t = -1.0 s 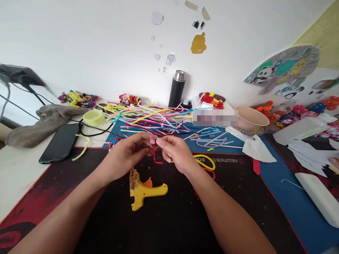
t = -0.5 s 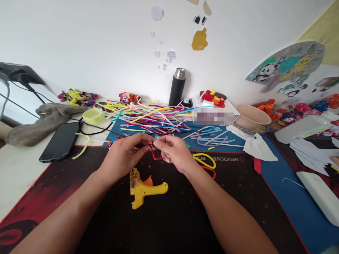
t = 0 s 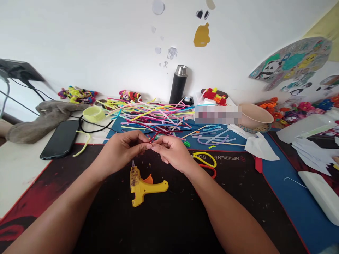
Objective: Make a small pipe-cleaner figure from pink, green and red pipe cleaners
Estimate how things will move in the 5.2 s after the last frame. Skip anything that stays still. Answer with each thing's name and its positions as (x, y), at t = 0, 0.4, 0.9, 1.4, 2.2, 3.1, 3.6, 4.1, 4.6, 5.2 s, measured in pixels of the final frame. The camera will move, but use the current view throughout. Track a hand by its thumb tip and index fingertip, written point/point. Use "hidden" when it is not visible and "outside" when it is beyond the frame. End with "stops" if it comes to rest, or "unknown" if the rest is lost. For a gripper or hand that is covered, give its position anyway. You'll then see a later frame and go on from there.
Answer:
left hand: (152, 145)/(147, 147) (156, 143)/(148, 147) (158, 139)/(148, 146) (157, 143)/(151, 147) (155, 139)/(148, 141) (157, 146)/(158, 138) (150, 139)/(151, 136) (151, 141)/(152, 138) (154, 141)/(152, 138) (153, 134)/(147, 135)
right hand: (149, 145)/(153, 149) (146, 149)/(149, 153) (146, 145)/(150, 150) (153, 136)/(155, 145) (150, 140)/(152, 144) (154, 137)/(158, 142) (156, 134)/(155, 144) (150, 139)/(154, 147) (159, 132)/(159, 141) (153, 138)/(153, 146)

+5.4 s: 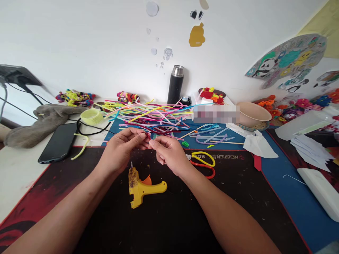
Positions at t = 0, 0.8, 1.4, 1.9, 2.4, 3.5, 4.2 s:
small red and pink pipe-cleaner piece: (148, 138) (148, 141) (149, 146) (151, 147) (151, 146) (149, 141) (151, 141)
left hand: (149, 134)/(145, 136) (146, 137)/(145, 139) (150, 145)/(147, 145) (151, 146)/(150, 147) (155, 145)/(151, 146) (152, 141)/(144, 141) (155, 138)/(150, 138)
right hand: (149, 139)/(151, 148) (145, 145)/(148, 151) (150, 146)/(146, 143) (147, 148)/(146, 143) (151, 141)/(150, 141) stops

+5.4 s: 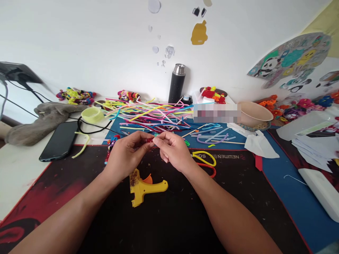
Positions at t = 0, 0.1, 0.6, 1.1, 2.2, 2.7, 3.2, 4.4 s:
left hand: (155, 142)/(154, 141) (155, 143)/(154, 139) (154, 143)/(153, 141) (153, 144)/(149, 144) (152, 140)/(154, 139) (154, 140)/(155, 140) (155, 141)/(149, 144) (154, 143)/(155, 133)

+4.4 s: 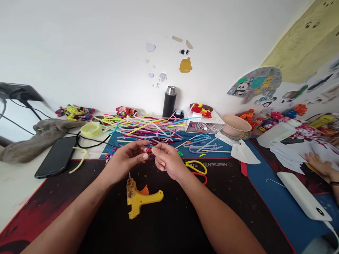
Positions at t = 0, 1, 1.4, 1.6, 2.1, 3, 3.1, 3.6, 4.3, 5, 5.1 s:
left hand: (151, 154)/(151, 145) (147, 150)/(144, 148) (150, 154)/(150, 149) (152, 155)/(150, 147) (151, 150)/(144, 161) (151, 150)/(146, 157) (152, 151)/(145, 160) (148, 148)/(148, 159) (152, 148)/(149, 157) (151, 150)/(148, 158) (148, 148)/(148, 157)

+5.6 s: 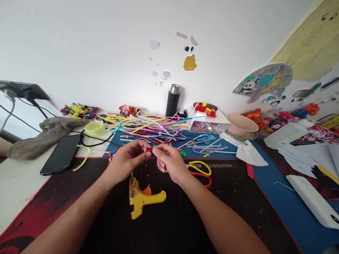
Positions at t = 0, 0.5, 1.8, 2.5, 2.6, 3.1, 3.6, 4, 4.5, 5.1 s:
left hand: (154, 153)/(150, 150) (153, 151)/(150, 149) (158, 155)/(153, 151) (156, 151)/(151, 149) (156, 152)/(151, 150) (157, 153)/(150, 152) (152, 155)/(154, 151) (151, 154)/(152, 149) (154, 155)/(153, 149) (147, 151)/(149, 146)

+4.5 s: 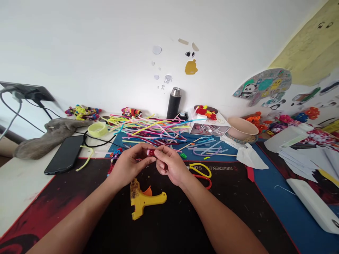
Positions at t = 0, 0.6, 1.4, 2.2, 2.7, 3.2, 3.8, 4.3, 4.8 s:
small red and pink pipe-cleaner piece: (151, 152) (149, 149) (151, 153) (151, 152) (152, 153) (152, 153) (150, 151) (152, 153) (157, 165)
thin pale stick: hidden hidden hidden hidden hidden hidden hidden (159, 142) (169, 134)
left hand: (155, 157)/(154, 150) (148, 152)/(151, 147) (149, 154)/(154, 153) (149, 154)/(151, 152) (149, 155)/(153, 154) (149, 154)/(152, 154) (149, 153)/(150, 151) (149, 154)/(152, 152) (155, 166)/(158, 166)
right hand: (154, 149)/(156, 155) (155, 148)/(154, 153) (153, 151)/(155, 154) (151, 153)/(154, 154) (154, 150)/(155, 154) (154, 149)/(156, 155) (153, 150)/(155, 153) (159, 145)/(161, 149) (171, 137)/(172, 141)

